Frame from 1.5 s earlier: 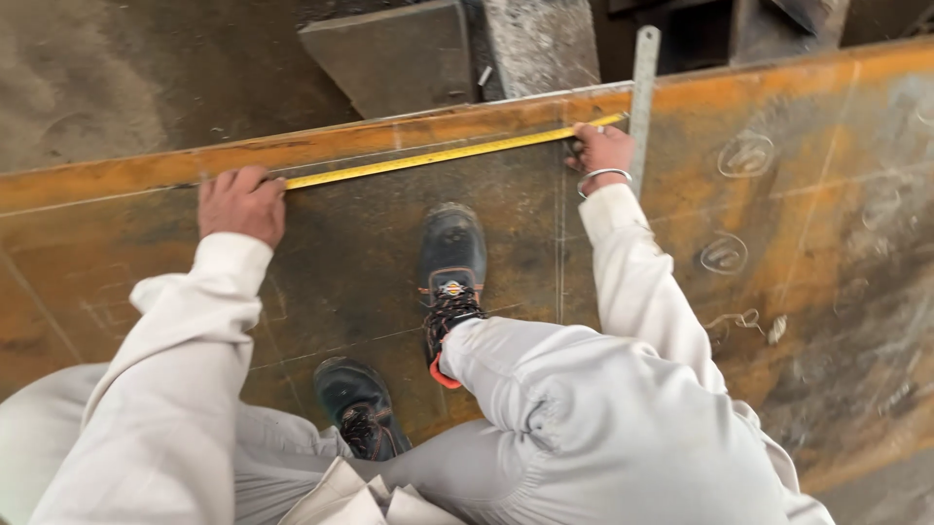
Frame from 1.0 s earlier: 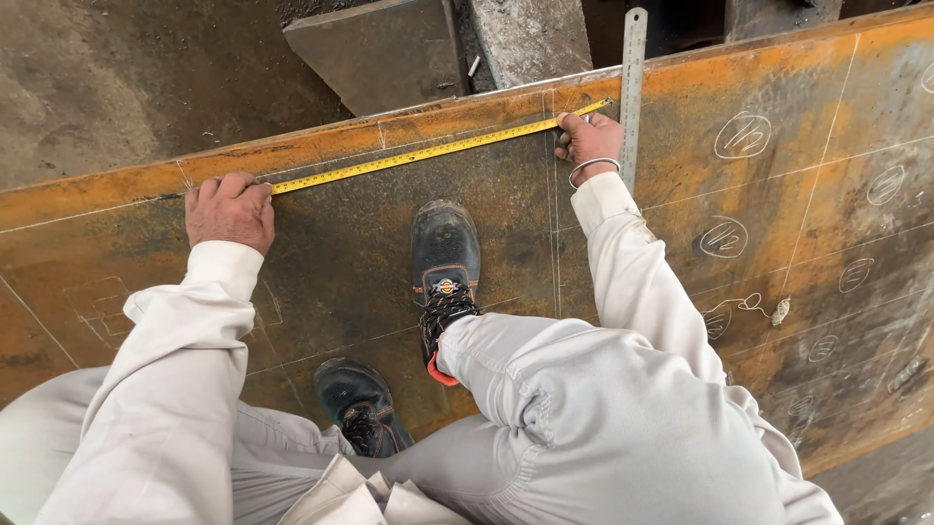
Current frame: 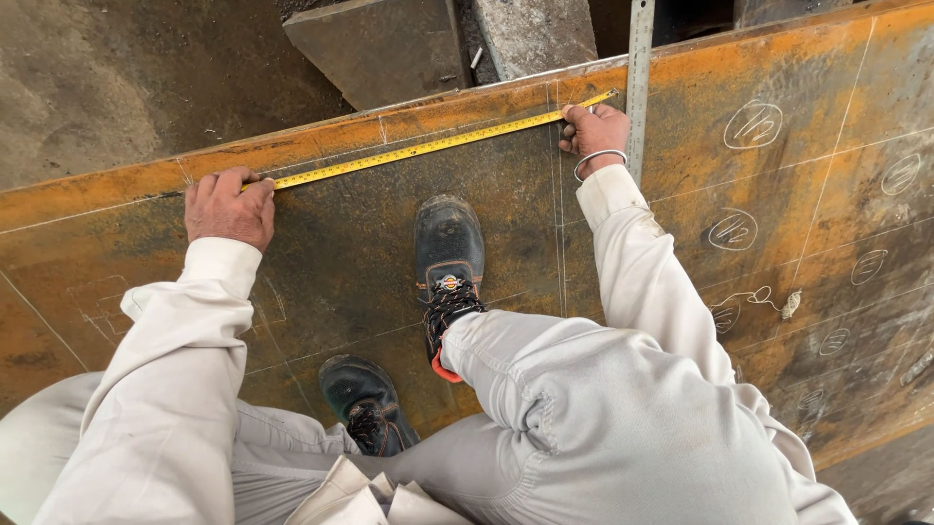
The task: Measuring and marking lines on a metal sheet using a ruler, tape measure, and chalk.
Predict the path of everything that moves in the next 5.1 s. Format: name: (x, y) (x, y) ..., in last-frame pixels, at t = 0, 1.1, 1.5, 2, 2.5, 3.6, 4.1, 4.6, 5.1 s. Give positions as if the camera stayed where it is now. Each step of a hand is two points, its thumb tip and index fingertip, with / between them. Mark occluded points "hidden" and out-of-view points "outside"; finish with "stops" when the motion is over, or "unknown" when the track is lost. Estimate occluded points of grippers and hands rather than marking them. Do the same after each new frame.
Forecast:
yellow tape measure: (430, 146) (429, 141) (389, 150) (386, 151) (385, 153) (383, 155) (387, 153) (385, 154) (421, 145)
white chalk piece: hidden (458, 83) (391, 136) (388, 141) (388, 142) (388, 146) (393, 143) (392, 143) (540, 21)
right hand: (567, 108)/(569, 112) (476, 91)/(470, 71) (394, 135)/(392, 129) (391, 139)/(390, 129) (391, 139)/(391, 130) (389, 137)/(390, 130) (395, 134)/(396, 130) (394, 137)/(394, 129) (556, 29)/(565, 14)

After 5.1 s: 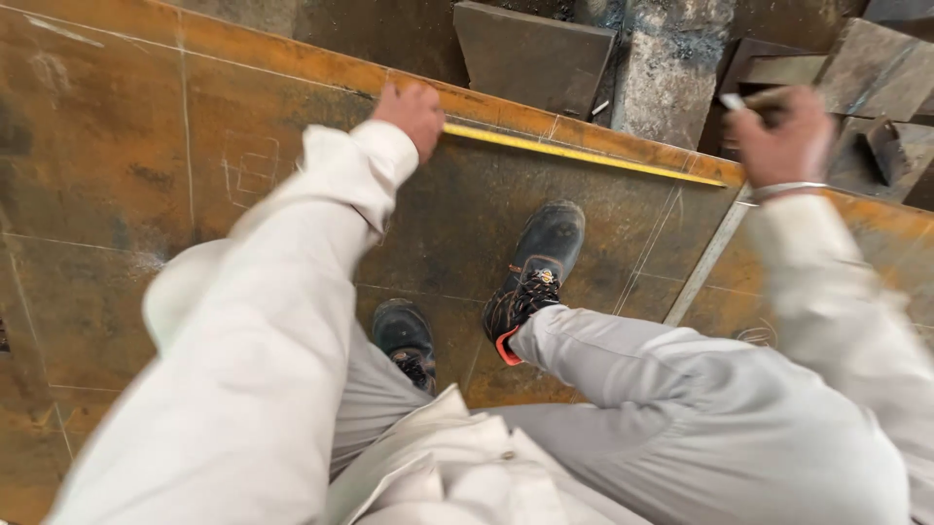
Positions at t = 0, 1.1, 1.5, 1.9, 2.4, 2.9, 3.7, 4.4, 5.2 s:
yellow tape measure: (572, 153) (424, 132) (411, 128) (410, 129) (413, 128) (418, 130) (401, 129) (402, 128) (378, 122)
white chalk piece: (734, 104) (577, 165) (562, 166) (547, 169) (549, 168) (492, 148) (388, 110) (382, 113) (377, 87)
left hand: (424, 129)/(432, 124) (270, 105)/(274, 101) (259, 99)/(261, 99) (265, 102)/(269, 99) (267, 105)/(272, 99) (277, 105)/(283, 105) (292, 112)/(293, 116) stops
right hand: (743, 115)/(757, 107) (567, 171)/(580, 151) (560, 168)/(563, 165) (546, 169)/(551, 166) (547, 171)/(552, 165) (551, 172)/(557, 168) (393, 111)/(393, 102) (388, 110)/(387, 103) (379, 82)/(385, 87)

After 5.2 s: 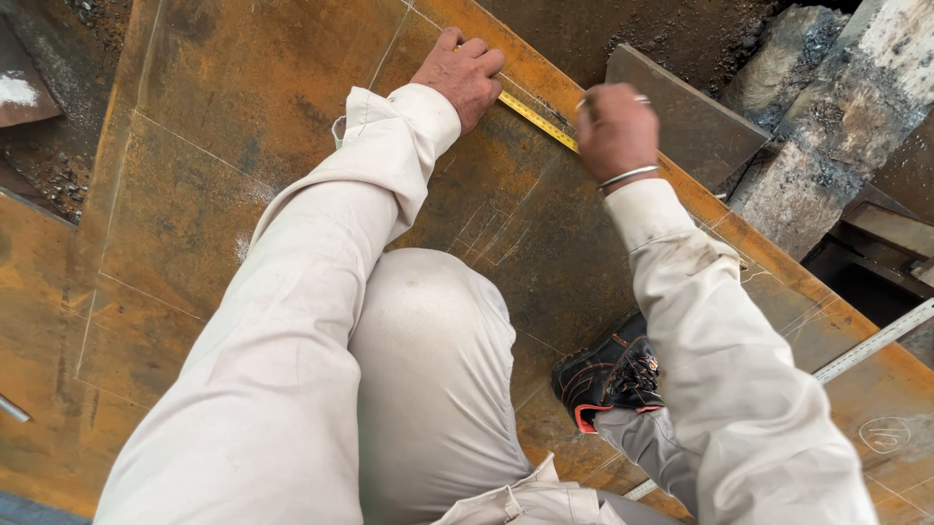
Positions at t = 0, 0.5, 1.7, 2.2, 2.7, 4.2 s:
yellow tape measure: (562, 137) (574, 144) (643, 119) outside outside (434, 41)
white chalk piece: (582, 104) (576, 133) hidden hidden hidden (581, 163)
left hand: (478, 94)/(483, 94) (481, 92)/(484, 94) (433, 53)/(435, 46) unknown
right hand: (588, 100)/(590, 107) (586, 133)/(585, 125) (835, 253)/(917, 189) outside outside (583, 161)/(587, 149)

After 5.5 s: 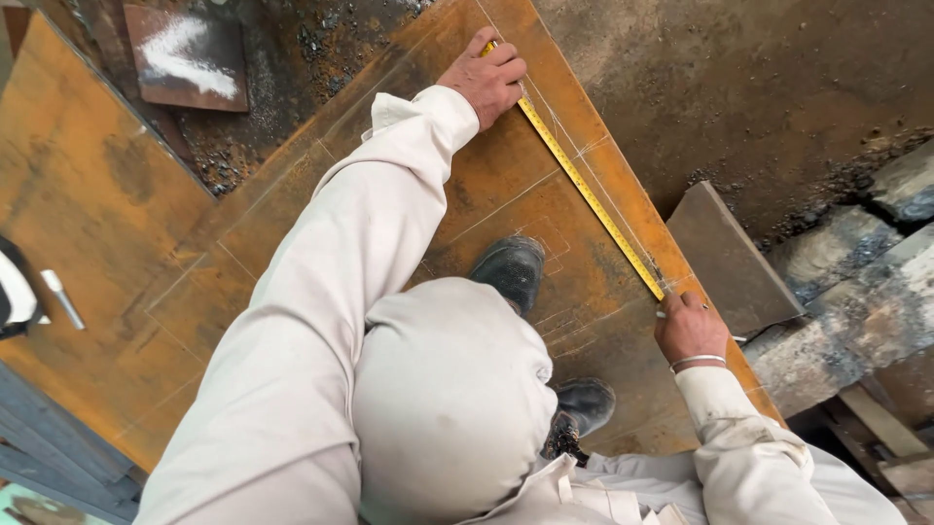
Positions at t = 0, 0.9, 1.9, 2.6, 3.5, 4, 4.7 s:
yellow tape measure: (575, 175) (576, 180) (591, 197) (583, 185) (581, 183) (579, 181) (578, 176)
white chalk piece: (661, 314) (592, 153) (615, 163) (580, 155) stops
right hand: (662, 310)/(669, 305) (601, 155)/(603, 146) (629, 165)/(628, 155) (592, 153)/(588, 144) (590, 153)/(586, 144) (587, 150)/(587, 147) (589, 156)/(592, 152)

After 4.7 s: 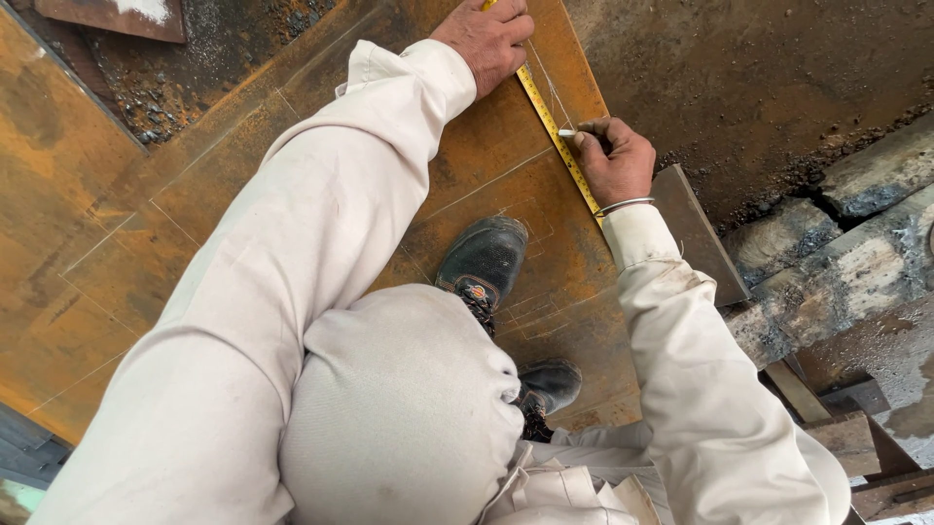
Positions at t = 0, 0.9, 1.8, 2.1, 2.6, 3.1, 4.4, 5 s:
yellow tape measure: (565, 153) (595, 167) outside outside (427, 243) (515, 85) (519, 57) (517, 44)
white chalk piece: (568, 133) (729, 205) hidden hidden hidden hidden hidden hidden
left hand: (498, 56)/(505, 56) (488, 60)/(488, 61) outside outside/(16, 373) outside outside outside outside
right hand: (580, 134)/(583, 129) (723, 215)/(737, 205) outside outside (605, 428)/(597, 431) (592, 218)/(586, 228) (572, 148)/(561, 161) (579, 137)/(583, 147)

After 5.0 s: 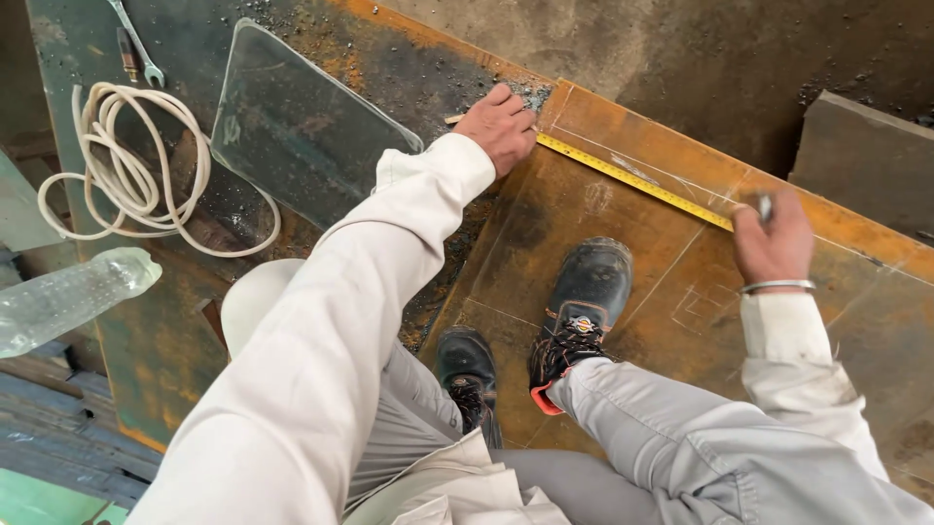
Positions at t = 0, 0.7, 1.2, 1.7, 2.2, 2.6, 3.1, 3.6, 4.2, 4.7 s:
yellow tape measure: (635, 181) (550, 137) (551, 139) (553, 140) (676, 200) (698, 210) (617, 171) (317, 130) (309, 168) (318, 219)
white chalk piece: hidden (547, 129) (550, 127) (549, 129) (558, 116) (550, 131) (633, 77) (529, 250) (590, 241) (676, 314)
left hand: (520, 138)/(518, 137) (525, 134)/(520, 133) (525, 131)/(523, 132) (526, 134)/(524, 134) (529, 133)/(525, 134) (531, 134)/(529, 135) (526, 141)/(521, 142) (341, 136)/(328, 116) (300, 125)/(288, 105) (433, 58)/(443, 12)
right hand: (738, 205)/(748, 211) (560, 131)/(564, 122) (563, 131)/(564, 120) (563, 130)/(564, 120) (568, 121)/(571, 113) (565, 133)/(566, 124) (636, 92)/(642, 94) (547, 260)/(546, 249) (601, 245)/(589, 235) (677, 327)/(679, 319)

